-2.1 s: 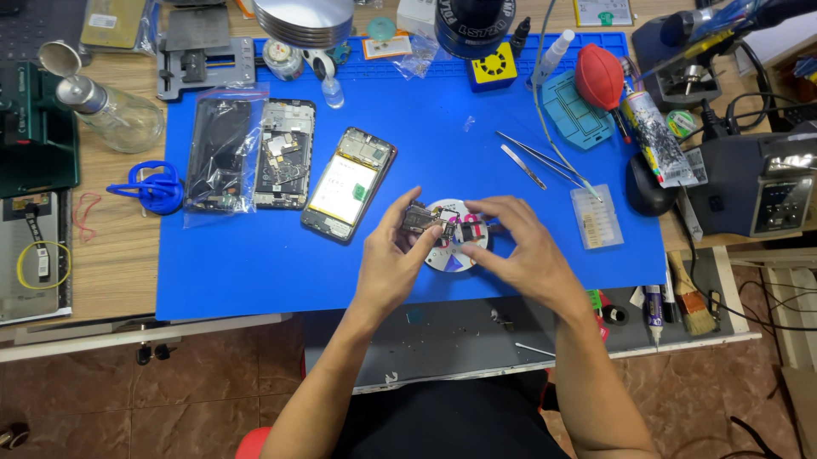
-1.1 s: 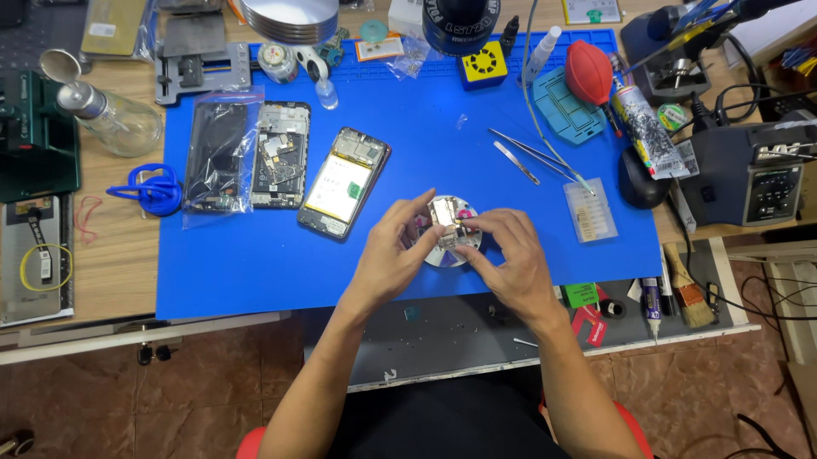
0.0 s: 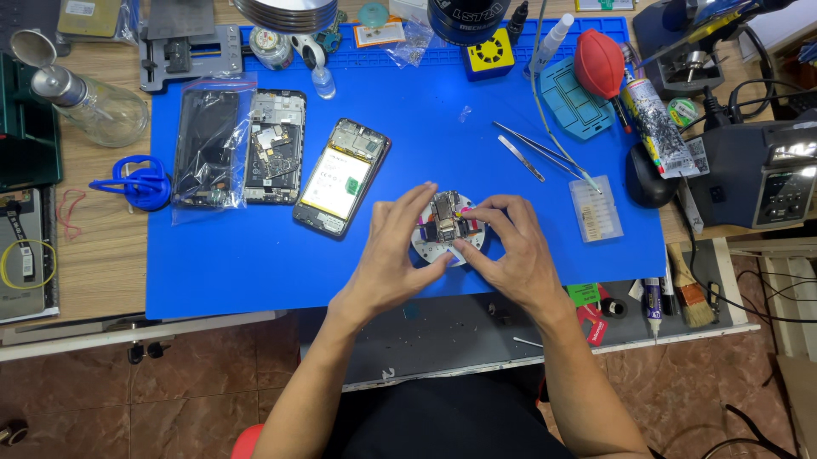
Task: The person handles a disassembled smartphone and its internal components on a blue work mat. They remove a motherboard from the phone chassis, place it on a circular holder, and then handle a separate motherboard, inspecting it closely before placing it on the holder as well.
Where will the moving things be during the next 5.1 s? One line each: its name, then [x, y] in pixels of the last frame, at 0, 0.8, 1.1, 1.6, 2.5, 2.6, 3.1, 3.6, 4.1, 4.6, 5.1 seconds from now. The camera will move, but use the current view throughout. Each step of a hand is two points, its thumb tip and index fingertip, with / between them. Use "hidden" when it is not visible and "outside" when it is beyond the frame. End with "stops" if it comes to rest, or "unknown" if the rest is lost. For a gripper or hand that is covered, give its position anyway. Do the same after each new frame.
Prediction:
phone motherboard with metal shields: [444, 215] [446, 213] [446, 213] [445, 214] [445, 214] [445, 214] [444, 214] [443, 215] [424, 194] [358, 149] [382, 107]
open phone chassis with white and yellow battery: [342, 179] [342, 179] [342, 179] [342, 179] [342, 179] [342, 179] [342, 179] [342, 179] [342, 179] [345, 179] [356, 161]
left hand: [451, 256]/[437, 187] [449, 244]/[437, 181] [449, 243]/[437, 180] [448, 243]/[437, 181] [448, 243]/[435, 181] [447, 244]/[434, 181] [435, 249]/[427, 215] [447, 246]/[436, 180] [438, 223]/[402, 159] [390, 173]/[325, 130] [375, 187]/[333, 136]
right hand: [458, 243]/[466, 218] [492, 228]/[488, 210] [494, 229]/[491, 208] [493, 227]/[485, 204] [497, 223]/[488, 212] [498, 222]/[488, 213] [497, 221]/[488, 213] [492, 226]/[488, 213] [497, 211]/[489, 201] [396, 154]/[395, 153] [411, 116]/[409, 116]

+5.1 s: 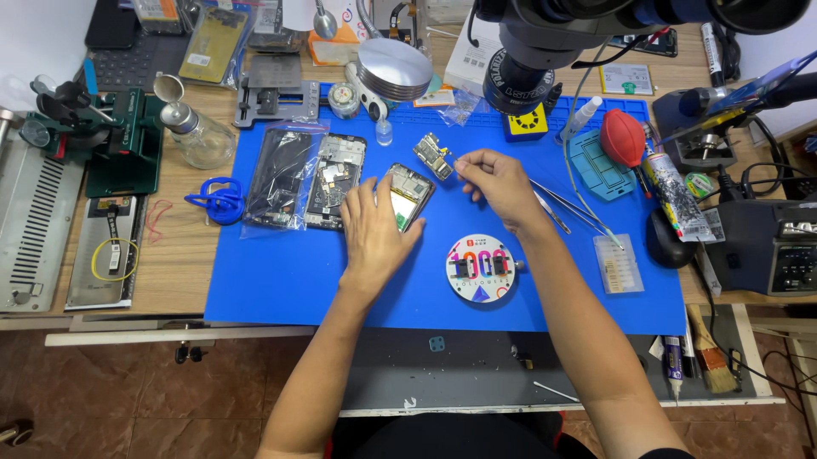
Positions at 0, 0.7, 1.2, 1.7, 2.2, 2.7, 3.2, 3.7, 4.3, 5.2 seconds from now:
phone motherboard with metal shields: [434, 157] [408, 181] [362, 183] [130, 204] [172, 194] stops
open phone chassis with white and yellow battery: [401, 200] [396, 206] [353, 210] [130, 230] [173, 226] [170, 237] stops
clear zip bag with black phone back cover: [282, 177] [282, 177] [282, 177] [282, 177] [282, 177] [282, 177] [281, 171] [279, 172] [271, 163] [279, 169]
left hand: [419, 224]/[389, 177] [414, 224]/[374, 175] [377, 230]/[327, 184] [161, 239]/[82, 228] [204, 230]/[138, 217] [285, 220]/[276, 205] [268, 217]/[268, 215] [265, 225]/[263, 225] [259, 229]/[258, 229] [273, 231]/[269, 232]
right hand: [459, 166]/[456, 166] [435, 186]/[435, 182] [450, 177]/[450, 172] [444, 184]/[445, 176] [443, 184]/[445, 177] [443, 189]/[445, 175] [442, 190]/[447, 175] [442, 191]/[446, 174] [373, 156]/[369, 148] [294, 129]/[285, 113]

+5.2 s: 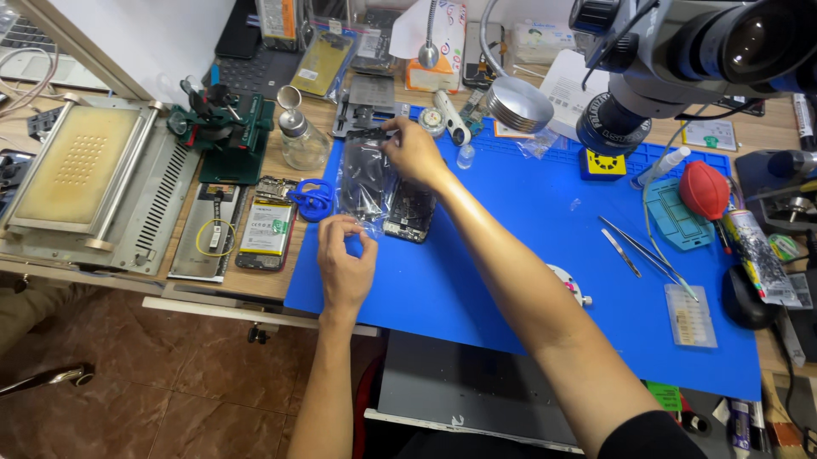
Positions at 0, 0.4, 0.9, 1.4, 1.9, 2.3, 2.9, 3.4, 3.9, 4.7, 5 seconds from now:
clear zip bag with black phone back cover: [365, 179] [394, 160] [433, 191] [444, 200] [451, 196] [417, 219] [419, 202] [382, 191] [365, 213] [366, 204] [367, 196]
left hand: [361, 234]/[359, 235] [368, 233]/[330, 215] [392, 224]/[399, 214] [389, 228]/[402, 214] [401, 243]/[409, 220] [381, 239]/[396, 224] [387, 238]/[394, 234] [350, 241]/[333, 232] [387, 262]/[334, 214] [367, 243]/[333, 212] [371, 231]/[335, 202]
right hand: [385, 144]/[379, 130] [438, 136]/[442, 110] [479, 170]/[492, 136] [499, 154]/[491, 156] [509, 155]/[506, 152] [455, 190]/[462, 170] [470, 163]/[471, 168] [433, 156]/[435, 156] [392, 163]/[389, 164] [581, 205]/[576, 199] [571, 221]/[565, 215]

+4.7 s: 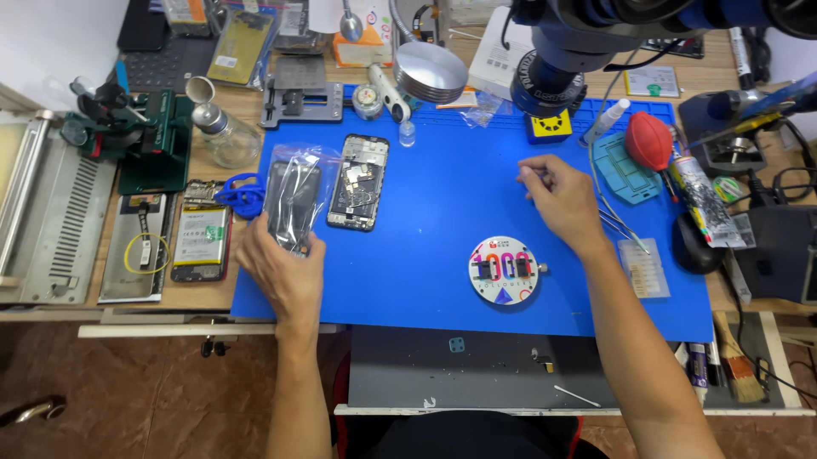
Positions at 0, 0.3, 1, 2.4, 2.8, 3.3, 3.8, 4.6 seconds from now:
blue suction cup with ring handles: [244, 196] [244, 196] [243, 172] [237, 168] stops
dark notched phone motherboard: hidden [354, 181] [354, 181] [354, 181] [354, 181] [360, 182] [404, 203] [466, 237]
left hand: [310, 239]/[264, 211] [311, 225]/[264, 199] [243, 169]/[236, 169] [317, 211]/[326, 202] [316, 212]/[325, 203] [357, 214]/[344, 161] [407, 231]/[378, 170] [479, 279]/[452, 196]
right hand: [523, 171]/[519, 166] [515, 189]/[509, 183] [518, 189]/[511, 186] [518, 190]/[512, 186] [518, 190]/[511, 186] [519, 191]/[513, 187] [517, 189]/[513, 180] [471, 277]/[476, 201]

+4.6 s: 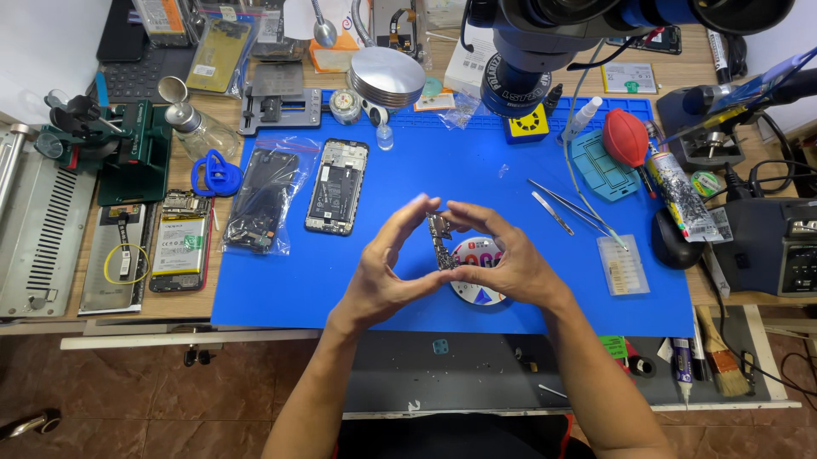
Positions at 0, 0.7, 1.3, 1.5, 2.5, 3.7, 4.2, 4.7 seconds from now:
dark notched phone motherboard: [440, 240] [436, 241] [434, 240] [438, 245] [406, 237] [430, 204] [399, 221] [406, 223]
left hand: [453, 282]/[424, 199] [452, 273]/[428, 203] [450, 273]/[427, 207] [453, 280]/[433, 211] [369, 223]/[416, 209] [415, 232]/[418, 203] [396, 233]/[413, 208] [400, 227]/[420, 218]
right hand: [447, 279]/[450, 203] [441, 234]/[432, 229] [437, 233]/[431, 230] [438, 231]/[433, 229] [419, 258]/[420, 217] [449, 222]/[452, 206] [435, 237]/[433, 226] [428, 240]/[425, 240]

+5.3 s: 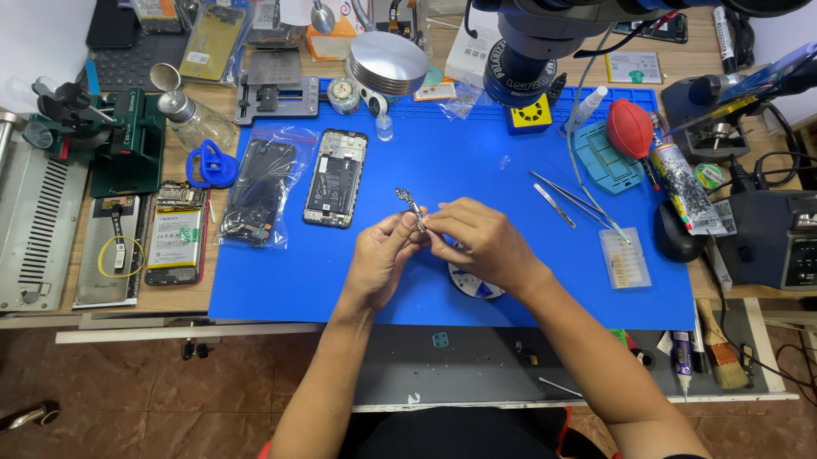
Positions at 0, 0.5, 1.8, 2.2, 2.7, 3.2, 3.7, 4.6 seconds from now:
left hand: [414, 214]/[425, 212] [413, 212]/[426, 210] [411, 217]/[418, 200] [410, 225]/[412, 200] [418, 229]/[412, 200] [424, 233]/[413, 199] stops

